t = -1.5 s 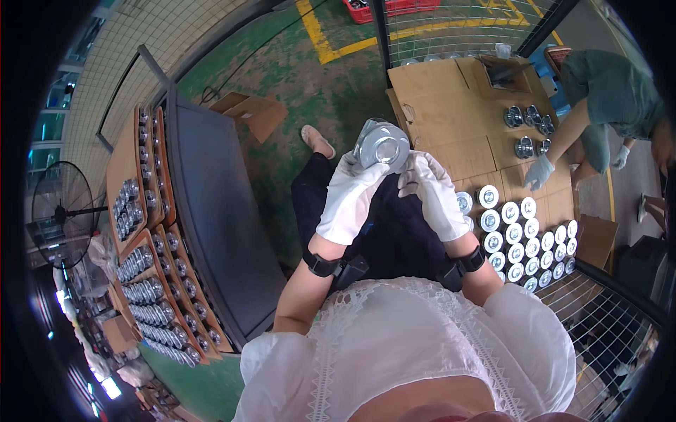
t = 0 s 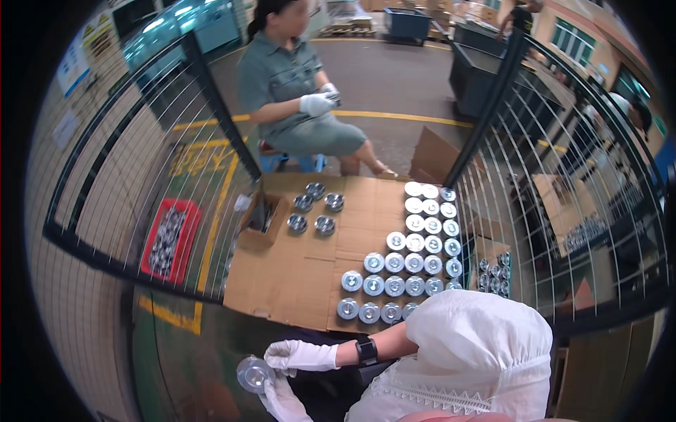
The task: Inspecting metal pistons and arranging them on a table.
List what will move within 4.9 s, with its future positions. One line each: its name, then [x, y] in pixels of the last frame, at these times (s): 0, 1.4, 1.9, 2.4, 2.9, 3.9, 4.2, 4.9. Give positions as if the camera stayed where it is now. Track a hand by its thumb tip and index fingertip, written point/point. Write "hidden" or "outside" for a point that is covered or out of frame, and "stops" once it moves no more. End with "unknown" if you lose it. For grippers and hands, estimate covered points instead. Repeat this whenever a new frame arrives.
silver metal piston: [254, 375] [258, 370] [260, 386] [261, 403] [262, 401] [263, 401] [263, 399] [258, 372]
left hand: [278, 381]/[270, 372] [282, 379]/[266, 372] [276, 393]/[266, 383] [275, 407]/[260, 395] [277, 406]/[261, 393] [278, 407]/[264, 394] [272, 403]/[264, 389] [263, 389]/[265, 377]
right hand: [266, 360]/[268, 364] [272, 359]/[274, 363] [272, 376]/[275, 378] [269, 393]/[274, 396] [271, 391]/[274, 393] [273, 392]/[277, 394] [272, 390]/[275, 391] [266, 359]/[267, 362]

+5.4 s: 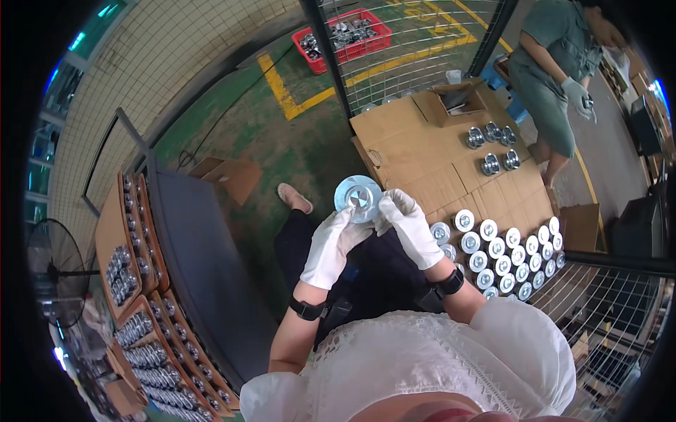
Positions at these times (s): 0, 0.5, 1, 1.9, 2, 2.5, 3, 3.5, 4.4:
silver metal piston: [358, 198] [382, 199] [372, 202] [365, 205] [367, 205] [363, 209] [362, 203] [366, 200] [362, 204]
left hand: [345, 209]/[357, 205] [388, 218]/[370, 194] [365, 230]/[350, 202] [373, 225]/[354, 204] [373, 226]/[355, 205] [369, 228]/[354, 205] [353, 227]/[340, 200] [369, 223]/[343, 194] [374, 213]/[349, 192]
right hand: [383, 201]/[378, 204] [393, 195]/[367, 193] [399, 190]/[364, 188] [376, 203]/[358, 198] [374, 205]/[359, 194] [374, 204]/[359, 206] [393, 185]/[353, 191] [392, 182]/[356, 191] [389, 197]/[378, 187]

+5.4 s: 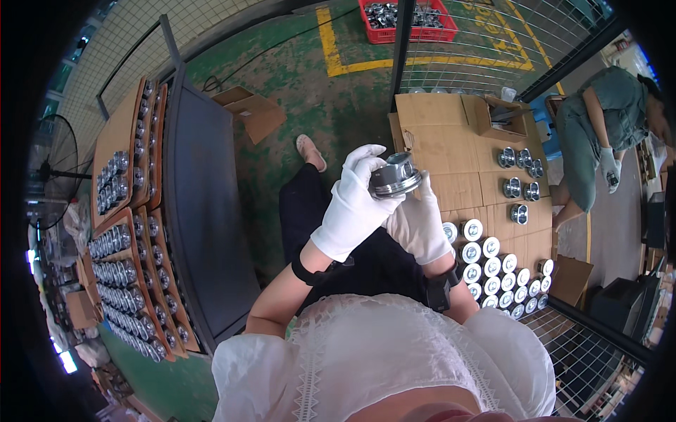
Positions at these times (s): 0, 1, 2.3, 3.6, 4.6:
silver metal piston: [395, 175] [393, 179] [416, 179] [425, 201] [410, 201]
left hand: [397, 192]/[382, 166] [386, 200]/[375, 171] [373, 187]/[371, 174] [428, 221]/[415, 183] [408, 212]/[413, 180]
right hand: [429, 169]/[381, 170] [406, 184]/[401, 168] [399, 187]/[440, 166] [439, 184]/[412, 169] [446, 180]/[415, 164]

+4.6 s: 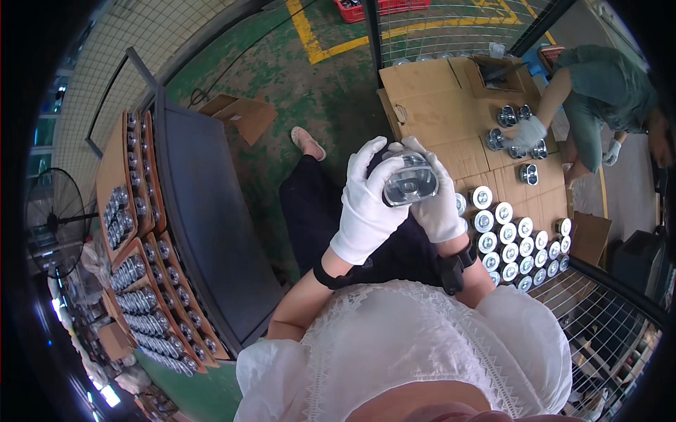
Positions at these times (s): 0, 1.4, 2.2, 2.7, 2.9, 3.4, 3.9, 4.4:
silver metal piston: [408, 179] [511, 169] stops
silver metal piston: [459, 203] [459, 203] [468, 197] [442, 162] [397, 155] [363, 149] [384, 161] [389, 155]
left hand: [404, 194]/[401, 159] [373, 183]/[366, 162] [378, 192]/[370, 173] [428, 186]/[414, 161] [392, 164]/[385, 155] [338, 166]/[333, 153] [375, 185]/[363, 157] [367, 184]/[358, 156]
right hand: [439, 153]/[405, 140] [583, 177]/[575, 153] [466, 202]/[483, 182] [439, 178]/[461, 131] [391, 177]/[407, 120] [385, 177]/[373, 167] [372, 178]/[352, 176] [410, 154]/[372, 149]

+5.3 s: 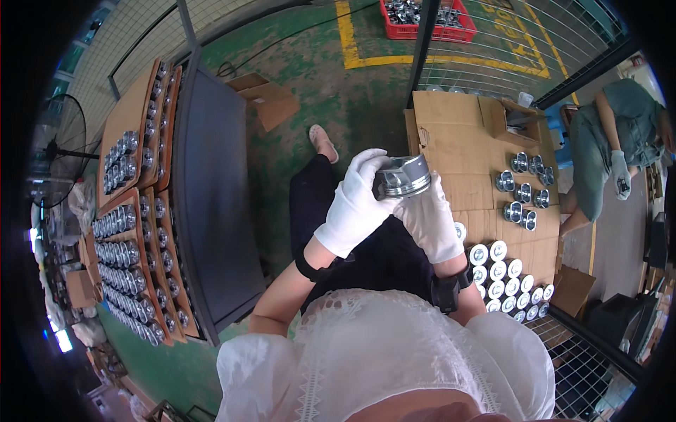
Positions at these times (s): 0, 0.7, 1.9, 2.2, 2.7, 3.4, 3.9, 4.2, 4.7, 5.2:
silver metal piston: [402, 176] [400, 178] [415, 179] [418, 177] [434, 170] [449, 197] [440, 198] [446, 201] [432, 191] [440, 189]
left hand: [398, 198]/[386, 161] [405, 194]/[392, 169] [399, 192]/[395, 165] [397, 194]/[394, 166] [390, 190]/[386, 168] [443, 214]/[439, 177] [425, 213]/[435, 185] [431, 216]/[447, 192] [423, 214]/[422, 166] [416, 206]/[422, 174]
right hand: [432, 171]/[402, 163] [415, 178]/[388, 172] [398, 196]/[432, 170] [399, 193]/[436, 171] [413, 180]/[446, 171] [456, 181]/[434, 167] [467, 178]/[441, 164] [453, 175]/[432, 169] [462, 177]/[429, 163] [442, 196]/[434, 174]

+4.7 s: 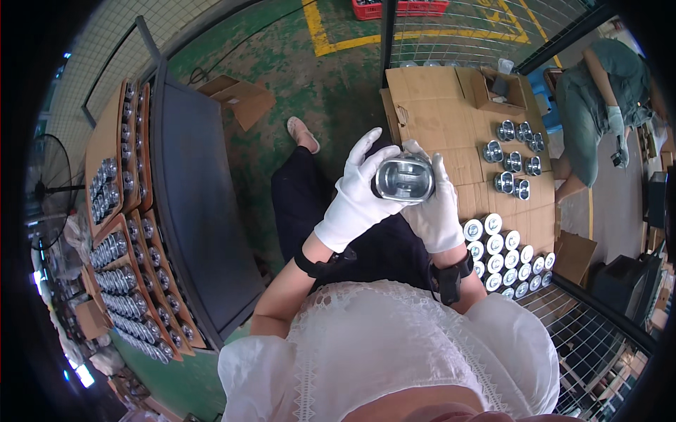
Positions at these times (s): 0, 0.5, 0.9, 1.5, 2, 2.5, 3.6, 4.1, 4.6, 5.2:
silver metal piston: [405, 178] [416, 173] [470, 170] [488, 181] stops
silver metal piston: hidden [447, 211] [447, 211] [447, 211] [438, 191] [391, 160] [402, 164] [390, 166] [398, 159] [398, 160]
left hand: [405, 199]/[396, 149] [396, 191]/[397, 158] [382, 189]/[376, 156] [371, 191]/[368, 170] [389, 205]/[385, 180] [379, 162]/[379, 151] [388, 184]/[380, 155] [401, 177]/[382, 151] [398, 180]/[379, 152] [395, 182]/[378, 153]
right hand: [442, 155]/[405, 145] [422, 178]/[412, 155] [462, 174]/[466, 171] [451, 200]/[471, 190] [434, 200]/[449, 171] [395, 186]/[415, 128] [426, 163]/[412, 146] [401, 175]/[410, 153] [438, 152]/[391, 149] [419, 164]/[399, 148]

